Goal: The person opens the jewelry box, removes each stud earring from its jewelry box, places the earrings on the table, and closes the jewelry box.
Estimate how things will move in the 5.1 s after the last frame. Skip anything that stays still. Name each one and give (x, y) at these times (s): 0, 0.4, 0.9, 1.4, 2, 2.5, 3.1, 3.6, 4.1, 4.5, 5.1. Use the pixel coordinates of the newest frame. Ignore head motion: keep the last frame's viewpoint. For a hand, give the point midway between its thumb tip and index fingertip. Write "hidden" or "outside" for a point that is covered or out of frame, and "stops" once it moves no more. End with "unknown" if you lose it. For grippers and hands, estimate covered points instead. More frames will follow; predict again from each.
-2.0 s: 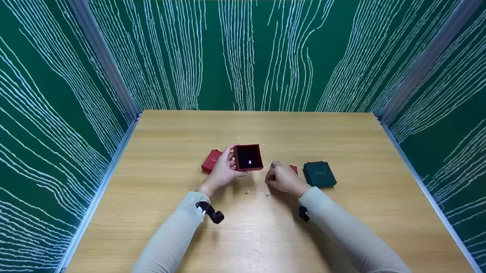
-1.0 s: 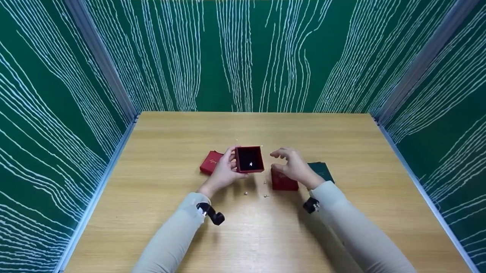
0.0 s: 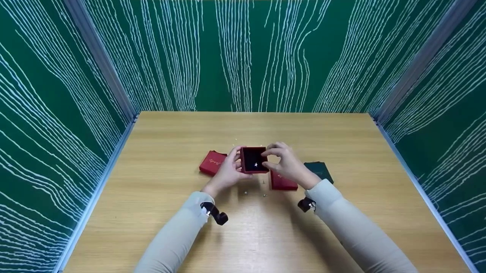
red jewelry box base with black lining: (254, 160) (256, 160) (256, 161) (257, 162) (257, 162) (257, 162) (256, 161) (253, 161) (243, 159) (238, 158) (237, 156)
small stud earring: (256, 165) (257, 165) (258, 166) (258, 167) (258, 167) (260, 167) (261, 164) (263, 162) (263, 165) (259, 173) (251, 179)
left hand: (259, 160) (260, 160) (261, 161) (261, 162) (263, 162) (262, 162) (262, 161) (258, 160) (248, 158) (242, 158) (240, 156)
right hand: (272, 159) (269, 161) (269, 163) (269, 165) (269, 167) (271, 167) (272, 164) (274, 163) (272, 165) (268, 171) (261, 178)

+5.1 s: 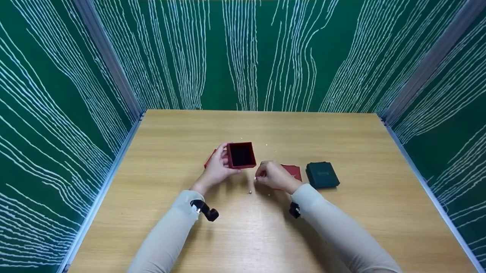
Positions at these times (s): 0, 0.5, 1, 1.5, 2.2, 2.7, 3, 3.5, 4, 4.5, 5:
red jewelry box base with black lining: (241, 155) (242, 154) (241, 154) (241, 154) (242, 154) (245, 154) (246, 154) (251, 154) (252, 155) (255, 156) (258, 158)
red jewelry box lid with gold lettering: (292, 174) (292, 174) (292, 174) (292, 174) (292, 174) (292, 174) (289, 178) (289, 178) (290, 169) (290, 158) (284, 154)
left hand: (245, 155) (245, 155) (245, 154) (245, 154) (247, 153) (249, 154) (251, 155) (255, 155) (257, 155) (259, 156) (263, 157)
right hand: (266, 177) (264, 179) (262, 179) (269, 173) (282, 169) (291, 173) (293, 176) (294, 176) (296, 167) (296, 158) (288, 154)

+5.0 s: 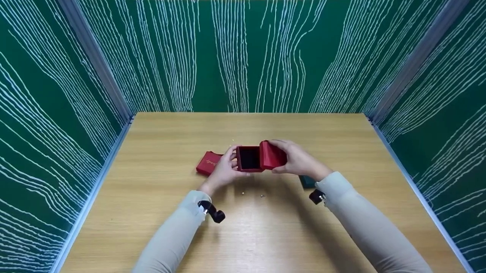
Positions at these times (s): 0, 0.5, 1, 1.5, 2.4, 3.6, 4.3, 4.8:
red jewelry box base with black lining: (250, 159) (250, 160) (253, 164) (254, 165) (256, 161) (263, 162) (275, 160) (275, 159)
red jewelry box lid with gold lettering: (273, 155) (264, 157) (258, 159) (258, 160) (255, 155) (262, 157) (275, 154) (275, 155)
left hand: (255, 158) (259, 160) (261, 161) (262, 161) (259, 154) (261, 149) (271, 157) (275, 158)
right hand: (280, 155) (271, 157) (265, 159) (265, 160) (271, 147) (280, 149) (292, 149) (293, 150)

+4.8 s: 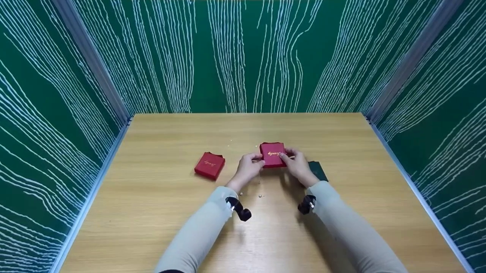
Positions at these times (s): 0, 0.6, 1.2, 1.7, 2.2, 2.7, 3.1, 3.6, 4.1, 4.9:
left hand: (273, 158) (277, 159) (278, 162) (272, 158) (256, 152) (239, 146) (222, 143) (212, 147) (209, 154) (211, 155)
right hand: (291, 150) (293, 154) (293, 156) (294, 149) (286, 143) (274, 143) (259, 147) (245, 155) (238, 161) (228, 165)

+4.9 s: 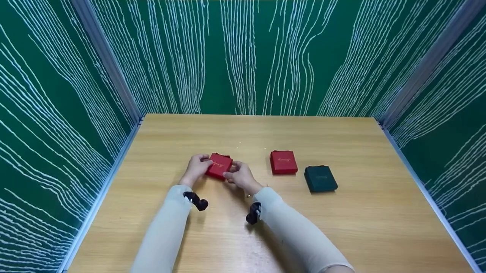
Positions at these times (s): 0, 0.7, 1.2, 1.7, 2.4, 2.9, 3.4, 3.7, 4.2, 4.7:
red jewelry box base with black lining: (219, 170) (225, 164) (234, 163) (244, 163) (258, 164) (262, 165) (264, 167) stops
red jewelry box lid with gold lettering: (219, 165) (225, 159) (235, 158) (244, 159) (258, 159) (262, 161) (264, 161) (264, 162) stops
left hand: (220, 157) (226, 153) (236, 152) (245, 154) (256, 154) (261, 162) (265, 163) stops
right hand: (236, 167) (244, 159) (255, 157) (265, 157) (279, 155) (283, 156) (285, 158) (285, 158) (279, 155) (273, 164)

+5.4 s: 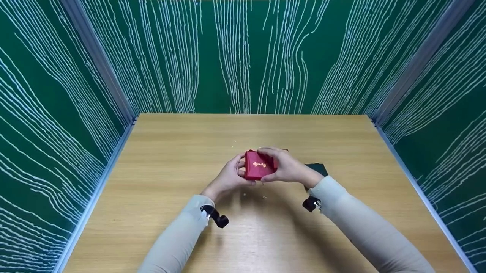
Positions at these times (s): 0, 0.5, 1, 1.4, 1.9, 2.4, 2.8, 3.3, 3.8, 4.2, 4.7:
red jewelry box base with black lining: (259, 169) (259, 170) (259, 170) (256, 170) (248, 164) (241, 162) (239, 160) (240, 160) (240, 161) (241, 161) (245, 162)
red jewelry box lid with gold lettering: (260, 165) (260, 165) (260, 165) (260, 161) (270, 160) (278, 167) (284, 176) (285, 190) (285, 193) stops
left hand: (262, 166) (264, 168) (263, 167) (260, 166) (253, 164) (245, 161) (243, 161) (243, 161) (243, 162) (245, 162) (248, 162)
right hand: (268, 164) (268, 165) (269, 163) (269, 160) (277, 159) (286, 165) (292, 175) (293, 187) (295, 190) (294, 191) (291, 181)

